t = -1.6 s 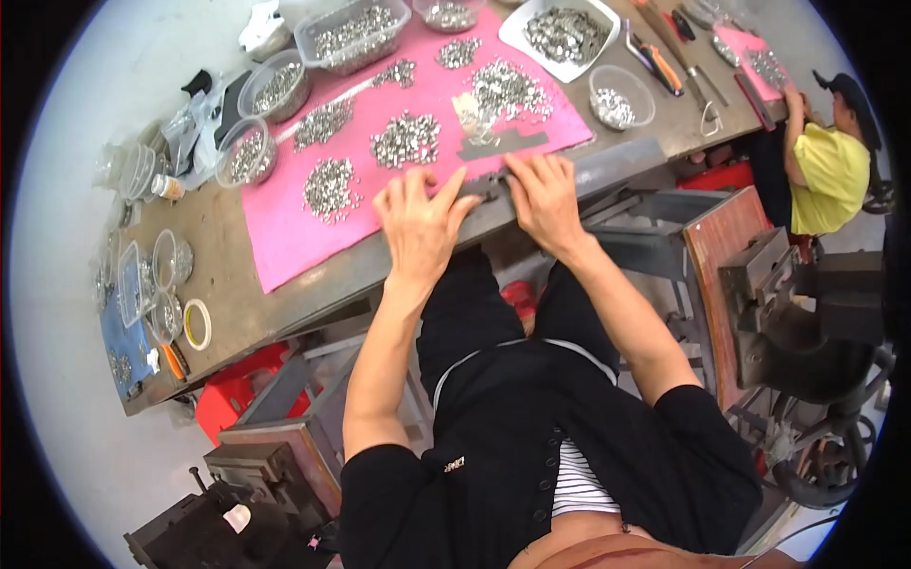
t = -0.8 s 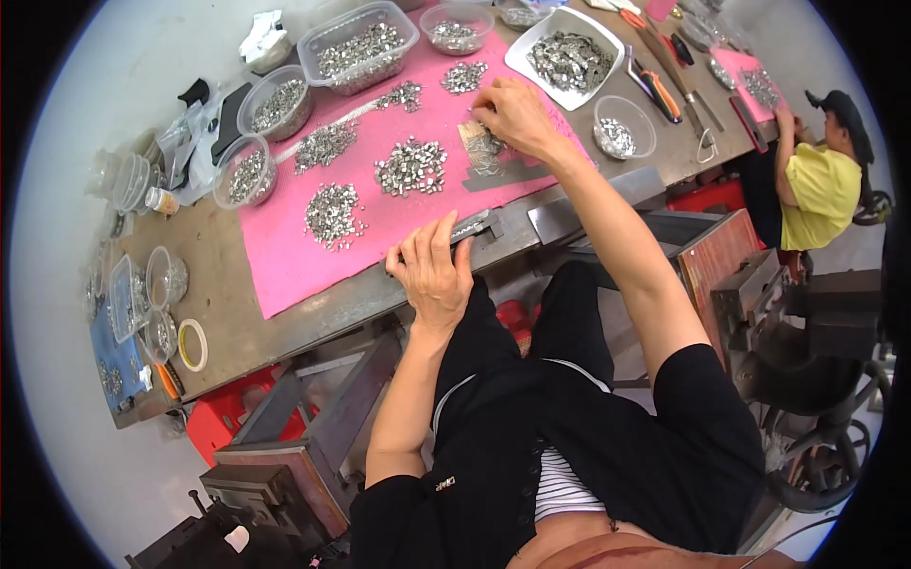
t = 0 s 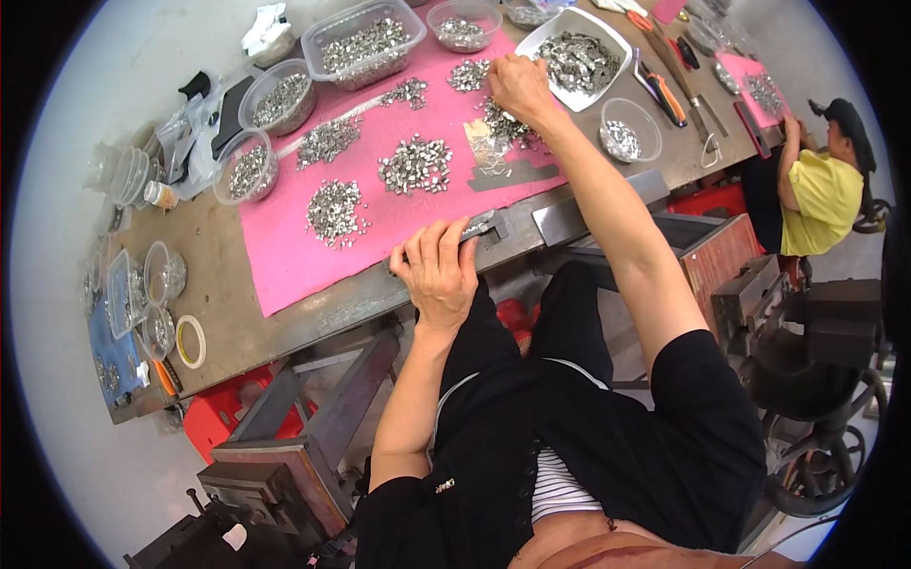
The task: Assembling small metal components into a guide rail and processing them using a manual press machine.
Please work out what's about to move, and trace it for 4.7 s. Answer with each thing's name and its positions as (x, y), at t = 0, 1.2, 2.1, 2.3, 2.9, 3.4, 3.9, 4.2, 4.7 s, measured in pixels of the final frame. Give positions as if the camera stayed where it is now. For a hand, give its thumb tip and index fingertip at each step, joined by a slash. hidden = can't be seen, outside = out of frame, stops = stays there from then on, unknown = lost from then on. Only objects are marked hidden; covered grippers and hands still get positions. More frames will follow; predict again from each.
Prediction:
small silver metal link: (490, 71) (464, 189) (478, 216) (476, 214) hidden hidden hidden hidden hidden
small silver metal link: hidden hidden hidden hidden hidden (423, 99) (437, 135) (451, 176) (466, 179)
small silver metal link: hidden hidden hidden hidden hidden hidden (409, 133) (429, 197) (431, 197)
right hand: (491, 75)/(497, 76) (470, 191)/(469, 178) (483, 217)/(485, 207) (483, 217)/(485, 206) (495, 213)/(490, 199) (424, 98)/(426, 94) (444, 137)/(441, 130) (457, 177)/(453, 173) (474, 184)/(471, 178)

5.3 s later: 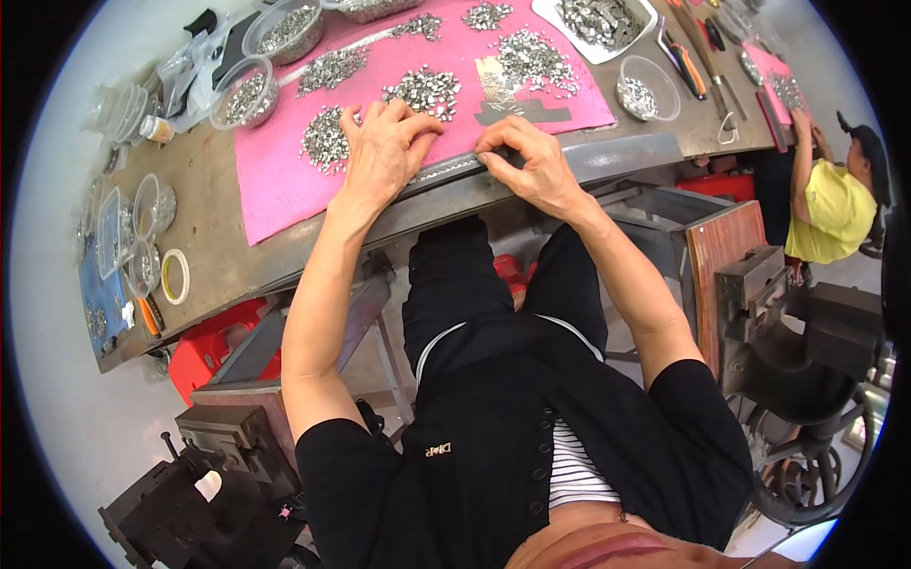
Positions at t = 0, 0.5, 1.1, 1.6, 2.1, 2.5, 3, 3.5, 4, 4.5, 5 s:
small silver metal link: (440, 131) (428, 131) (469, 155) hidden hidden hidden hidden hidden hidden hidden hidden
small silver metal link: hidden hidden hidden hidden hidden hidden (444, 33) (467, 45) (454, 47) (474, 144) hidden
left hand: (432, 136)/(430, 128) (424, 137)/(424, 128) (462, 159)/(460, 151) (469, 176)/(468, 161) (472, 175)/(464, 154) stops
right hand: (486, 158)/(485, 149) (513, 141)/(505, 135) (512, 142)/(506, 137) (507, 130)/(502, 124) (433, 43)/(445, 37) (440, 29)/(445, 25) (444, 33)/(445, 30) (470, 47)/(469, 45) (453, 46)/(465, 43) (480, 145)/(478, 140) (488, 182)/(487, 176)

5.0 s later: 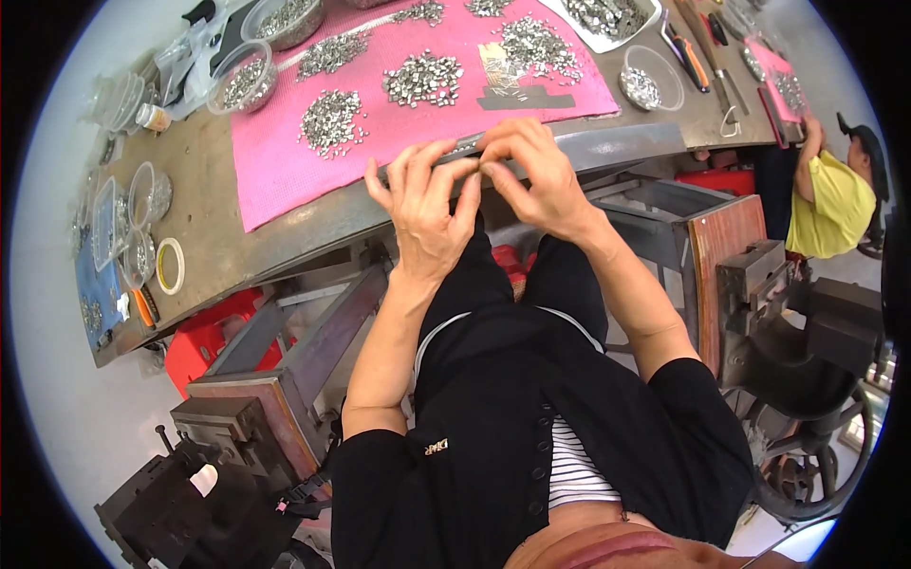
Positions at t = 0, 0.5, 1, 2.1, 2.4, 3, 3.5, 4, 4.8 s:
thin metal pin: hidden hidden hidden hidden (491, 93) (466, 122) (471, 140) (477, 143) hidden
left hand: (476, 179)/(468, 166) (457, 162)/(446, 133) (458, 163)/(446, 135) (483, 91)/(488, 85) (479, 92)/(484, 87) (458, 132)/(455, 120) (460, 143)/(460, 136) (466, 148)/(462, 141) (462, 161)/(452, 134)
right hand: (491, 167)/(490, 160) (475, 141)/(479, 134) (476, 141)/(478, 130) (540, 103)/(532, 94) (540, 103)/(533, 93) (526, 80)/(529, 77) (487, 135)/(495, 128) (486, 138)/(494, 130) (485, 144)/(487, 135)

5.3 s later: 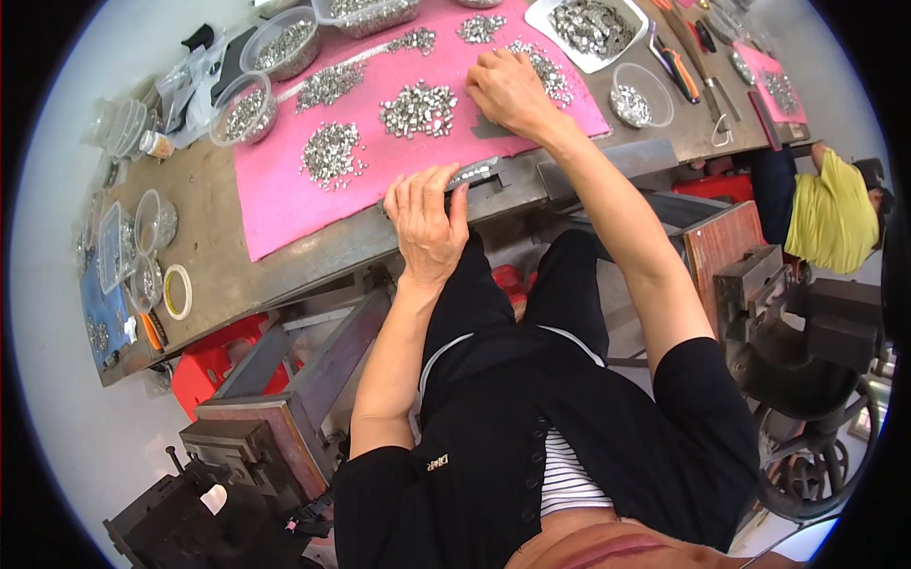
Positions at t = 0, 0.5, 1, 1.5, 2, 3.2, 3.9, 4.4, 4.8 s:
left hand: (461, 187)/(450, 165) (460, 186)/(452, 165) (462, 187)/(452, 166) (462, 185)/(451, 164) (415, 156)/(403, 128) (411, 148)/(415, 138) (397, 169)/(394, 163) (391, 173)/(389, 165) (401, 176)/(398, 171)
right hand: (469, 88)/(475, 84) (478, 167)/(480, 160) (480, 176)/(471, 166) (486, 171)/(483, 162) (486, 176)/(486, 165) (489, 147)/(488, 143) (444, 143)/(443, 136) (456, 146)/(457, 138) (454, 148)/(452, 140)

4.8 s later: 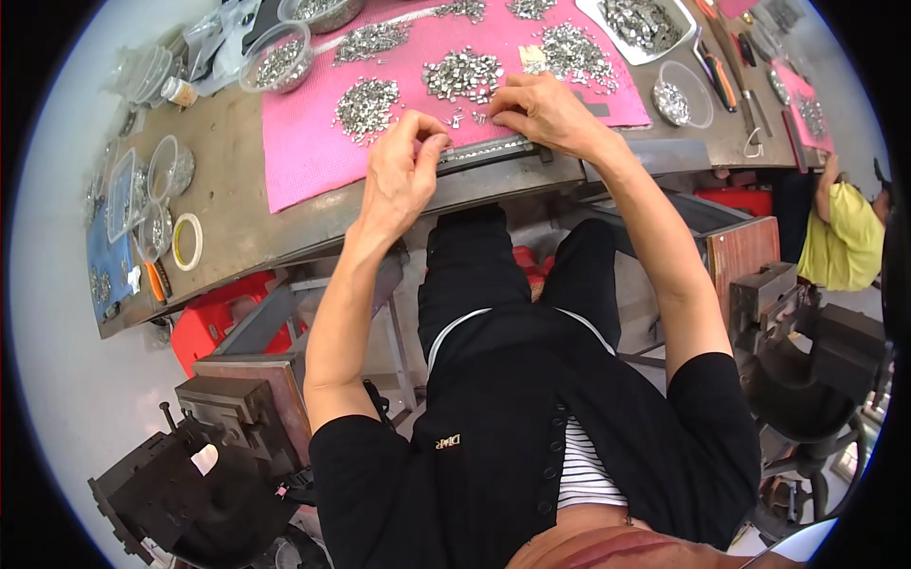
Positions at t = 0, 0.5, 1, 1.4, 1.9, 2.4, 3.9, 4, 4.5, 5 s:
small silver metal link: (447, 137) (463, 152) hidden hidden hidden hidden hidden hidden hidden hidden
small silver metal link: (491, 117) (494, 121) (476, 144) (468, 149) (466, 148) hidden hidden hidden hidden hidden
left hand: (441, 137)/(438, 132) (456, 159)/(453, 151) (449, 123)/(443, 113) (446, 123)/(438, 116) (447, 117)/(444, 111) (453, 132)/(449, 124) (458, 138)/(457, 131) (455, 127)/(455, 120) (448, 123)/(442, 118) (440, 134)/(437, 127)
right hand: (496, 117)/(494, 109) (499, 118)/(499, 111) (482, 147)/(485, 136) (476, 151)/(479, 141) (476, 151)/(475, 144) (482, 115)/(479, 107) (501, 108)/(501, 100) (500, 108)/(499, 99) (493, 144)/(496, 136) (493, 146)/(491, 139)

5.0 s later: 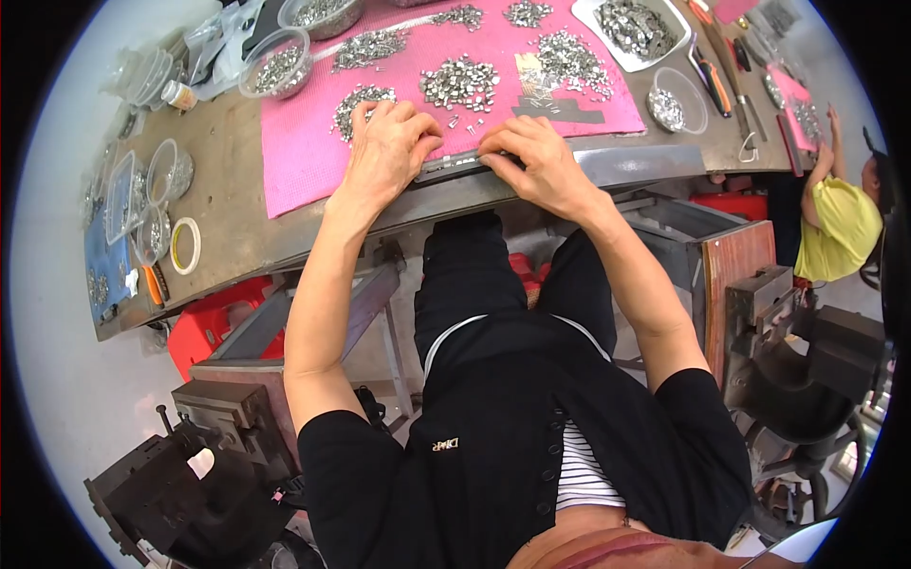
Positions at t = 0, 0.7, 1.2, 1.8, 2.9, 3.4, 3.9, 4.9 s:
left hand: (438, 140)/(435, 132) (464, 151)/(463, 142) (472, 159)/(469, 149) (452, 120)/(440, 113) (443, 142)/(445, 131) (433, 148)/(433, 139) (434, 148)/(433, 138) (414, 135)/(415, 125)
right hand: (490, 152)/(488, 144) (497, 148)/(499, 136) (498, 153)/(496, 146) (476, 115)/(482, 111) (504, 151)/(500, 143) (505, 152)/(504, 143) (626, 254)/(619, 246) outside

